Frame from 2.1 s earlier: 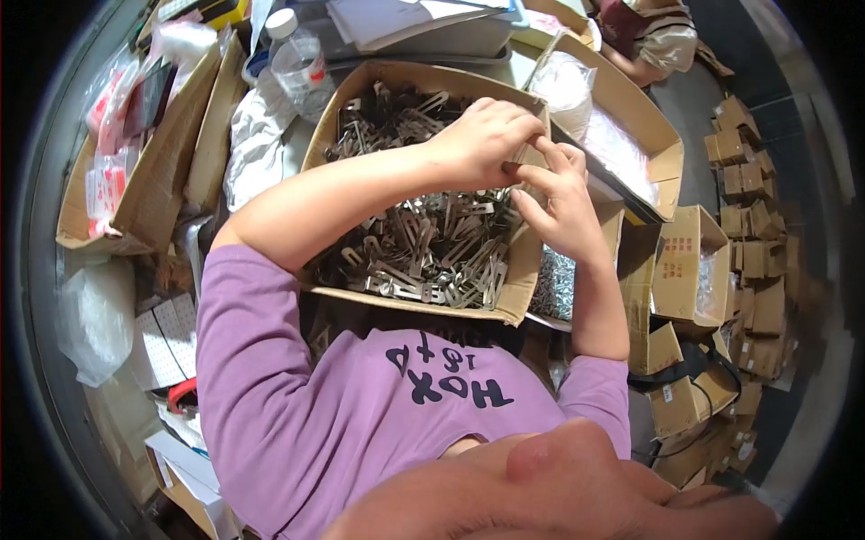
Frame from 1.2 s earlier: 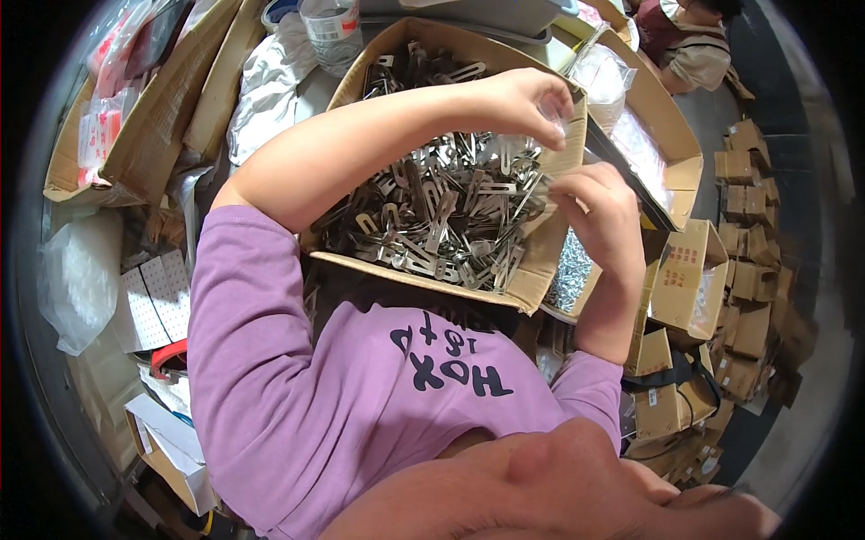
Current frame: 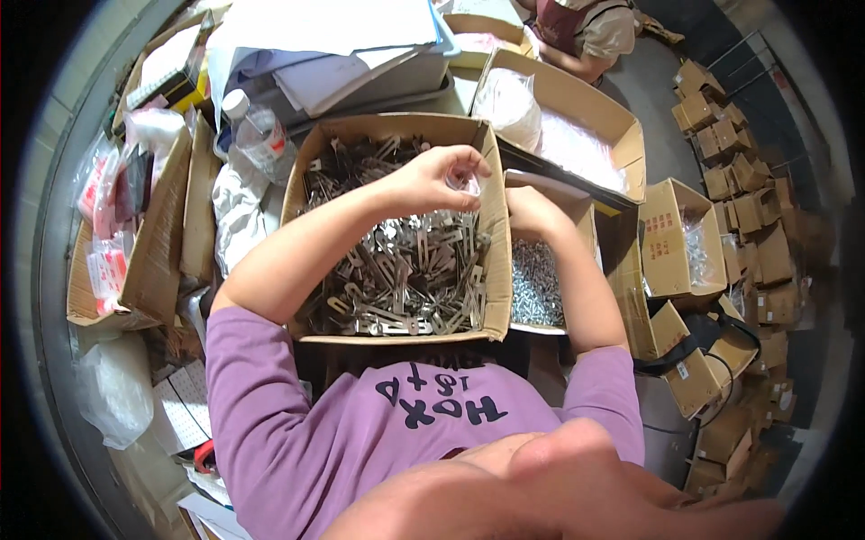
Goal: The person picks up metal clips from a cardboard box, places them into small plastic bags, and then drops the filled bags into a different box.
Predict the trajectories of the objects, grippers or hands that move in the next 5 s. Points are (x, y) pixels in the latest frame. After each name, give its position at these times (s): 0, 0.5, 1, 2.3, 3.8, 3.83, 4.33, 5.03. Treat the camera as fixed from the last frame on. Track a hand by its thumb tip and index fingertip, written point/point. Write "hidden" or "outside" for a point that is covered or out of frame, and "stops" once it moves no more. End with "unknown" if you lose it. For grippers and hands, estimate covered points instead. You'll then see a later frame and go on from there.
small clear plastic bag: (462, 181) (462, 174) (471, 191) (468, 174) (472, 176) (473, 177) (497, 182) hidden
slotted metal clip: hidden hidden hidden hidden (472, 182) (473, 183) (505, 197) hidden
small silver screws: hidden (514, 206) (509, 189) hidden hidden hidden hidden hidden
left hand: (481, 209)/(487, 178) (478, 202)/(486, 170) (480, 220)/(492, 189) (482, 201)/(491, 173) (477, 150)/(475, 155) (477, 152)/(475, 157) (485, 154)/(486, 154) (603, 429)/(604, 402)
right hand: (493, 227)/(496, 210) (528, 209)/(521, 204) (521, 187)/(515, 174) (503, 99)/(499, 95) (486, 163)/(490, 159) (486, 165)/(490, 161) (537, 189)/(541, 195) (623, 157)/(626, 153)

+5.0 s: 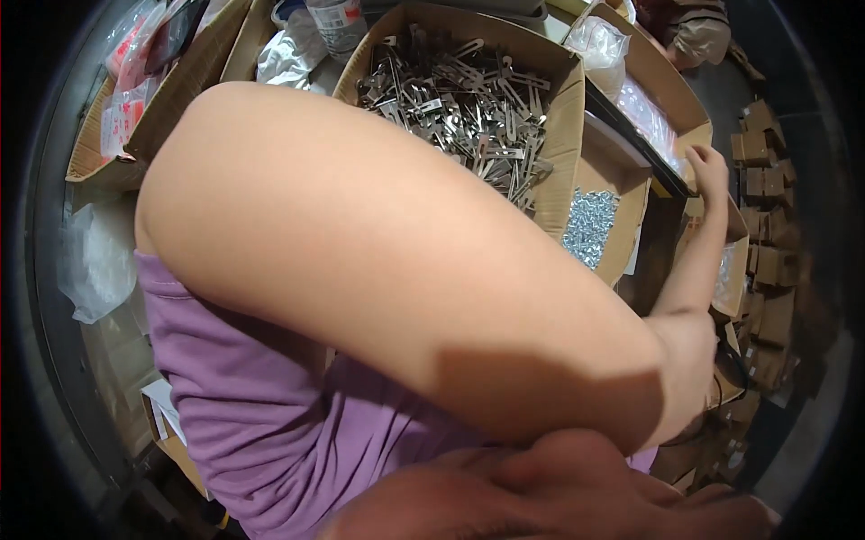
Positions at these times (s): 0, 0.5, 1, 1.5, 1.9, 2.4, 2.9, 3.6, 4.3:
small clear plastic bag: hidden hidden (644, 106) (587, 85) (581, 100) (578, 87) (552, 46) (519, 3) (521, 7)
left hand: (628, 397)/(633, 370) (563, 196)/(578, 179) (568, 124)/(566, 98) (575, 67)/(575, 75) (584, 77)/(578, 79) (572, 101)/(561, 82) (557, 82)/(567, 57) (538, 22)/(526, 2) (538, 26)/(524, 2)
right hand: (683, 150)/(686, 148) (629, 119)/(634, 118) (663, 95)/(646, 109) (593, 124)/(595, 136) (606, 120)/(609, 133) (586, 102)/(592, 89) (550, 113)/(559, 76) (535, 93)/(531, 88) (524, 82)/(525, 74)

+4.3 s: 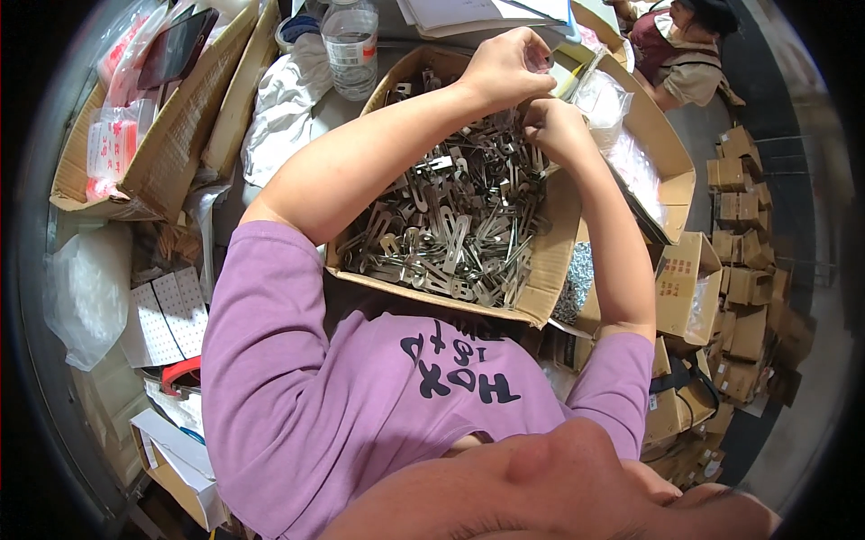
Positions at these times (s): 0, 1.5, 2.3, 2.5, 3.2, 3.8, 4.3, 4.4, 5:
small clear plastic bag: (538, 61) (523, 127) (559, 110) (556, 119) (560, 150) (554, 163) (553, 157) (551, 156) (558, 145)
small silver screws: hidden hidden hidden hidden (566, 203) (584, 179) hidden hidden hidden
left hand: (552, 84)/(541, 55) (570, 131)/(570, 115) (575, 136)/(581, 107) (576, 150)/(582, 117) (570, 183)/(578, 158) (561, 199)/(574, 169) (560, 193)/(571, 164) (558, 191)/(569, 162) (568, 181)/(576, 152)
right hand: (528, 133)/(529, 124) (595, 142)/(601, 138) (595, 135)/(589, 139) (604, 140)/(601, 144) (576, 200)/(574, 194) (583, 191)/(586, 184) (598, 108)/(593, 97) (592, 106)/(585, 100) (606, 102)/(604, 94)

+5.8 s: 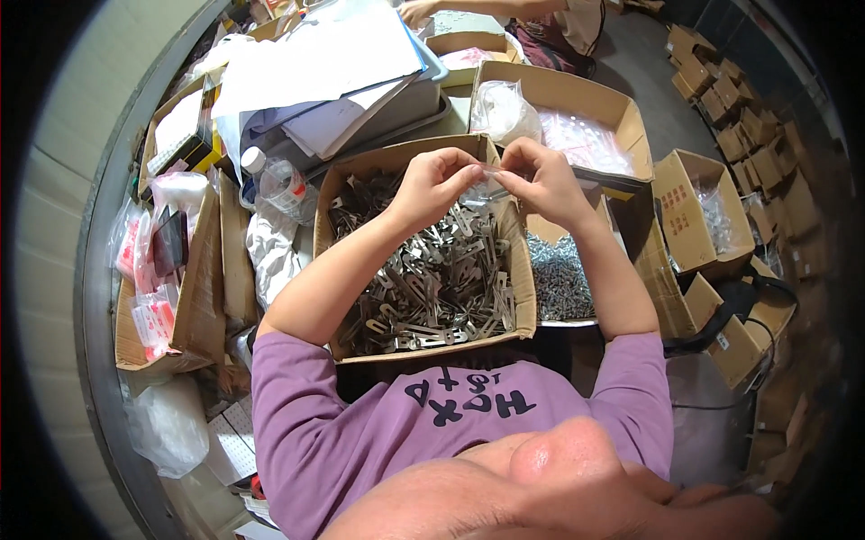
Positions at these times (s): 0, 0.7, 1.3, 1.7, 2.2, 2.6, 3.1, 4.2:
small clear plastic bag: (482, 188) (542, 177) hidden hidden hidden hidden hidden hidden
small clear plastic bag: hidden hidden hidden (582, 140) (488, 180) (491, 169) (484, 175) (464, 153)
slotted metal clip: (492, 196) (535, 185) hidden hidden hidden hidden hidden hidden
left hand: (479, 172)/(479, 172) (464, 156)/(469, 154) (475, 163)/(474, 149) (474, 165)/(473, 145) (486, 167)/(489, 165) (486, 172)/(473, 178) (486, 189)/(487, 149) (473, 172)/(462, 141)
right hand: (499, 178)/(504, 176) (576, 155)/(584, 161) (585, 160)/(582, 151) (590, 135)/(588, 123) (507, 167)/(506, 150) (510, 174)/(510, 162) (494, 218)/(487, 191) (503, 294)/(501, 286)

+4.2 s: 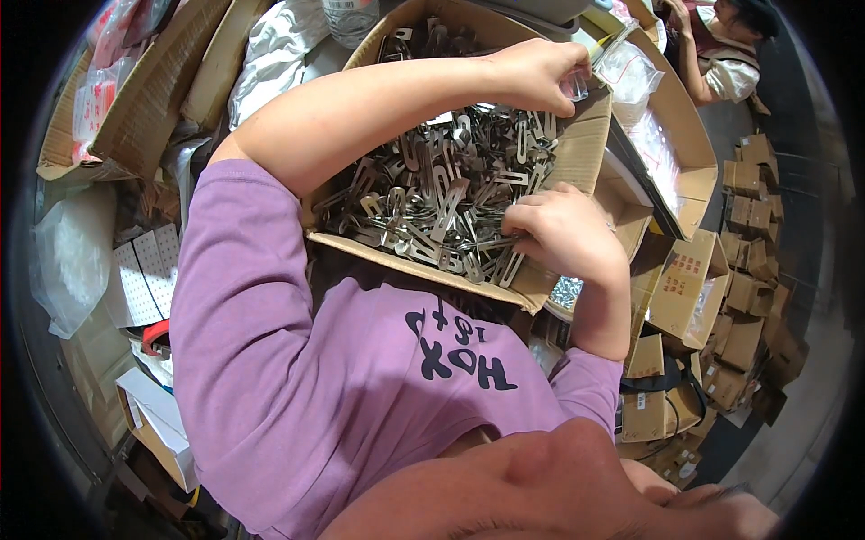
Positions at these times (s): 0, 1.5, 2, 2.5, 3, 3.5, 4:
small clear plastic bag: (574, 86) (575, 138) (569, 122) (560, 133) (563, 148) (566, 137) (569, 132)
slotted metal clip: (511, 239) (574, 139) hidden hidden hidden hidden hidden
left hand: (570, 109)/(580, 74) (572, 166)/(593, 135) (570, 142)/(590, 123) (559, 161)/(583, 135) (559, 173)/(587, 146) (563, 163)/(589, 135) (565, 156)/(590, 130)
right hand: (521, 245)/(524, 237) (608, 148)/(612, 144) (557, 183)/(564, 173) (602, 183)/(597, 173) (633, 89)/(630, 79) (618, 83)/(612, 75) (619, 83)/(619, 80)

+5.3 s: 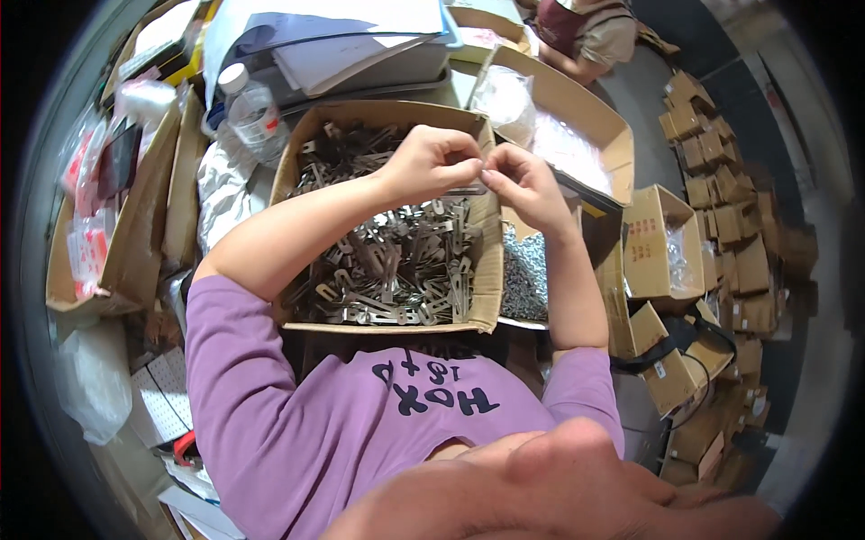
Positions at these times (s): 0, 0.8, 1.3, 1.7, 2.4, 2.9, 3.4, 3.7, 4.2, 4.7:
small clear plastic bag: (469, 182) (686, 202) hidden hidden hidden hidden hidden hidden hidden hidden
small clear plastic bag: hidden hidden hidden (557, 139) (521, 138) (490, 158) (480, 153) (479, 157) (475, 151) (456, 118)
slotted metal clip: (465, 190) (679, 215) hidden hidden hidden hidden hidden hidden hidden hidden
left hand: (479, 165)/(475, 168) (481, 151)/(485, 135) (478, 154)/(481, 142) (480, 168)/(482, 158) (485, 156)/(485, 128) (483, 154)/(485, 152) (471, 161)/(466, 150) (475, 167)/(475, 148) (468, 175)/(475, 148) (466, 143)/(459, 113)
right hand: (483, 176)/(485, 174) (701, 202)/(697, 211) (565, 170)/(559, 163) (572, 141)/(572, 133) (543, 142)/(535, 129) (507, 150)/(515, 136) (495, 173)/(497, 156) (487, 176)/(489, 160) (468, 201)/(466, 174) (461, 239)/(443, 229)

